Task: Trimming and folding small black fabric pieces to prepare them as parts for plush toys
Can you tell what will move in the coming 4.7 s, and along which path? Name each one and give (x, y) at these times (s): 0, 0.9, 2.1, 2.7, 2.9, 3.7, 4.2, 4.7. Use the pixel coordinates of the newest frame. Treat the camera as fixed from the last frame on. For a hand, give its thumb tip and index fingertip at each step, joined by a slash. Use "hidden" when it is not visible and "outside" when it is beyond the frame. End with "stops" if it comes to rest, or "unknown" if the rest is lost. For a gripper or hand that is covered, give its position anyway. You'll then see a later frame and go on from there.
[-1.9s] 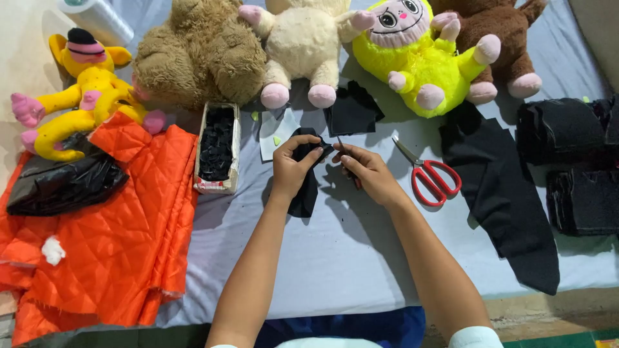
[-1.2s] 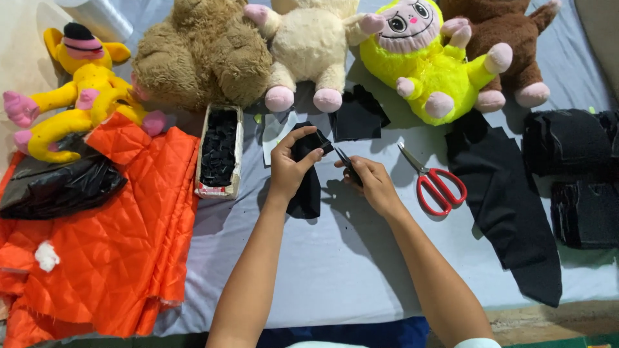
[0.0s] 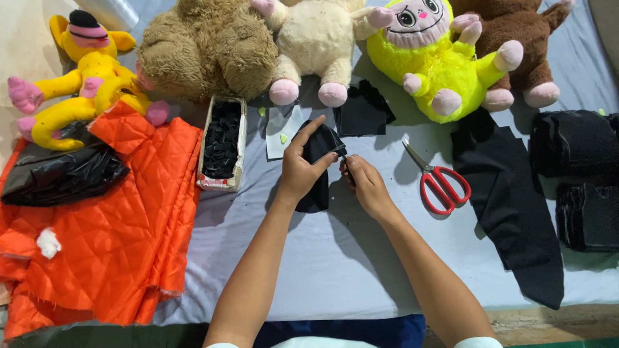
left hand: (336, 152)/(321, 116) (334, 152)/(314, 109) (332, 151)/(307, 105) (338, 157)/(319, 110) (337, 156)/(317, 109) (339, 159)/(320, 110) (344, 161)/(325, 112) (343, 162)/(325, 113)

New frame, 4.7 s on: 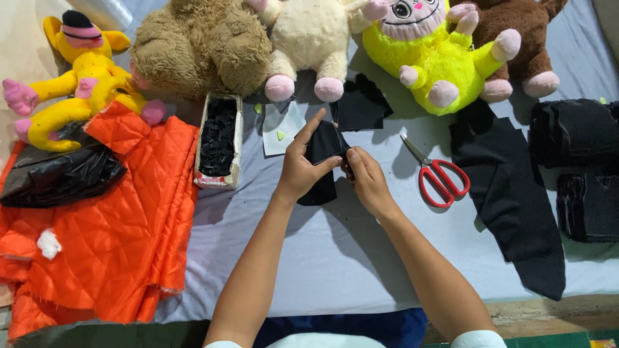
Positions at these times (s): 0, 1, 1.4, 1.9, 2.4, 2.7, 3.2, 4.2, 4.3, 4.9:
left hand: (339, 157)/(320, 107) (346, 161)/(328, 111) (342, 158)/(322, 110) (344, 160)/(327, 110) (346, 161)/(329, 111) (346, 162)/(329, 112) (345, 161)/(329, 112) (347, 161)/(327, 112) (349, 162)/(330, 113) (351, 164)/(332, 114)

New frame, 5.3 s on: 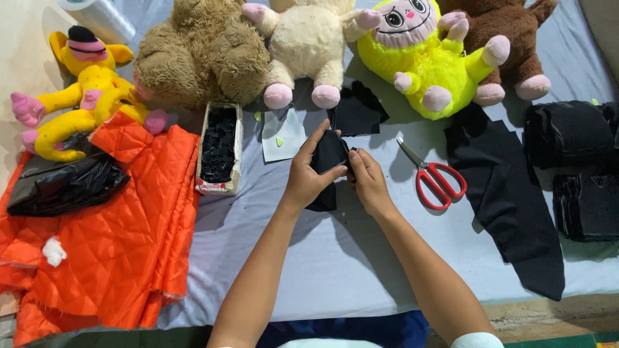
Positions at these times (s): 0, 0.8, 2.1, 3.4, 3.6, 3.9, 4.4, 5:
black fabric piece with chalk lines: (327, 164) (330, 167) (329, 167) (315, 195) stops
small black thread snips: (347, 159) (349, 159) (371, 146) (356, 155) (363, 148) (358, 149) stops
left hand: (347, 168)/(326, 119) (349, 171)/(330, 121) (350, 172)/(324, 118) (343, 160)/(345, 150) (339, 158)/(342, 149) (337, 154)/(339, 143) (339, 162)/(340, 151) (340, 165)/(342, 152)
right hand: (352, 152)/(347, 171) (354, 153)/(347, 170) (372, 140)/(364, 147) (346, 168)/(347, 167) (352, 156)/(350, 156) (341, 159)/(342, 152) (340, 165)/(342, 161) (341, 162)/(342, 159)

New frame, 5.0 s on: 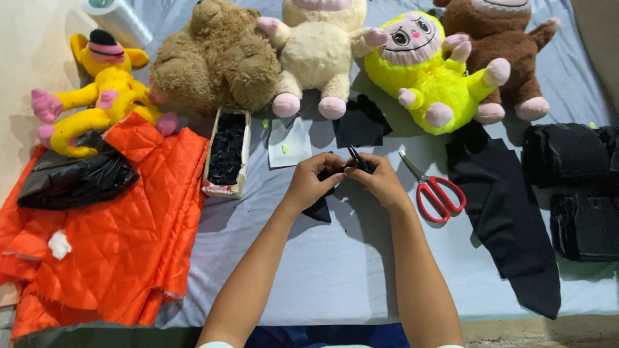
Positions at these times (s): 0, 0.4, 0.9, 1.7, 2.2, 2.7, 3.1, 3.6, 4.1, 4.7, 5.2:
small black thread snips: (359, 160) (360, 160) (347, 164) (347, 172) (347, 172) (349, 170) (349, 169) (350, 164) (361, 161) (363, 159) (361, 151)
left hand: (343, 175)/(346, 162) (336, 169)/(339, 161) (322, 154)/(325, 144) (333, 170)/(336, 156) (333, 173)/(336, 157) (329, 167)/(331, 149) (235, 135)/(241, 118) (260, 137)/(251, 109) (342, 177)/(339, 156) (337, 175)/(341, 168) (331, 156)/(340, 151)
right hand: (345, 171)/(346, 168) (346, 168)/(345, 167) (351, 156)/(341, 176) (345, 164)/(344, 185) (345, 166)/(347, 185) (347, 165)/(347, 182) (347, 163)/(347, 182) (350, 160)/(347, 177) (342, 169)/(343, 168) (343, 164)/(345, 158) (358, 152)/(349, 150)

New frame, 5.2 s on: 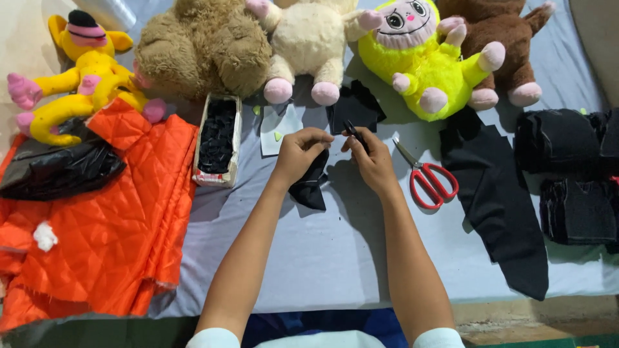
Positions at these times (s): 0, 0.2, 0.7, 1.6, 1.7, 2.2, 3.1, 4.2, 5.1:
small black thread snips: (355, 136) (348, 141) (339, 149) (340, 152) (340, 150) (343, 148) (356, 147) (352, 142) (347, 149)
left hand: (324, 142)/(334, 136) (319, 139)/(327, 132) (325, 149)/(330, 136) (330, 158)/(334, 142) (329, 155)/(331, 138) (236, 116)/(240, 103) (337, 161)/(337, 139) (327, 144)/(332, 137) (324, 145)/(329, 137)
right hand: (352, 137)/(342, 135) (360, 133)/(345, 145) (344, 142)/(344, 157) (343, 145)/(345, 159) (344, 144)/(346, 157) (346, 143)/(349, 155) (338, 149)/(337, 151) (360, 129)/(344, 149) (352, 140)/(358, 163)

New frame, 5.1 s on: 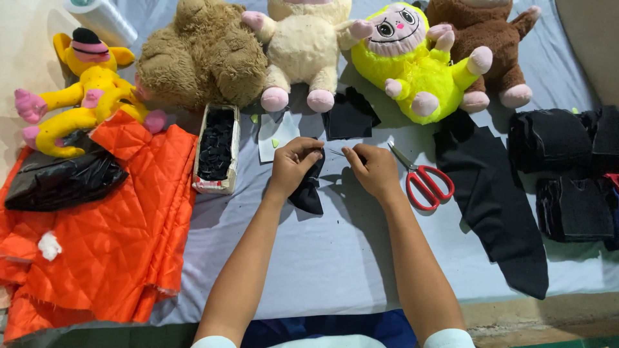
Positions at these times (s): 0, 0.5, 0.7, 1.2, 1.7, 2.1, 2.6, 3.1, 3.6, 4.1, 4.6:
black fabric piece with chalk lines: (309, 184) (309, 184) (309, 184) (309, 184) (309, 184) (309, 184) (309, 184) (312, 174) (318, 165) (332, 178) (335, 174)
small black thread snips: (341, 154) (336, 160) (337, 160) (338, 159) (339, 156) (338, 153) (341, 153) (347, 144) (353, 147) (358, 155) (374, 146)
left hand: (319, 150)/(323, 142) (325, 161)/(330, 148) (326, 162)/(331, 150) (327, 164)/(332, 151) (315, 152)/(320, 144) (225, 112)/(228, 105) (248, 116)/(247, 108) (320, 156)/(322, 154) (327, 158)/(334, 142) (322, 154)/(328, 131) (312, 151)/(317, 152)
right hand: (347, 145)/(353, 167) (338, 153)/(345, 169) (338, 153)/(344, 168) (337, 152)/(346, 168) (341, 150)/(348, 162) (340, 147)/(346, 160) (341, 146)/(347, 160) (352, 138)/(350, 154) (341, 144)/(339, 147) (339, 166)/(337, 159) (356, 153)/(358, 149)

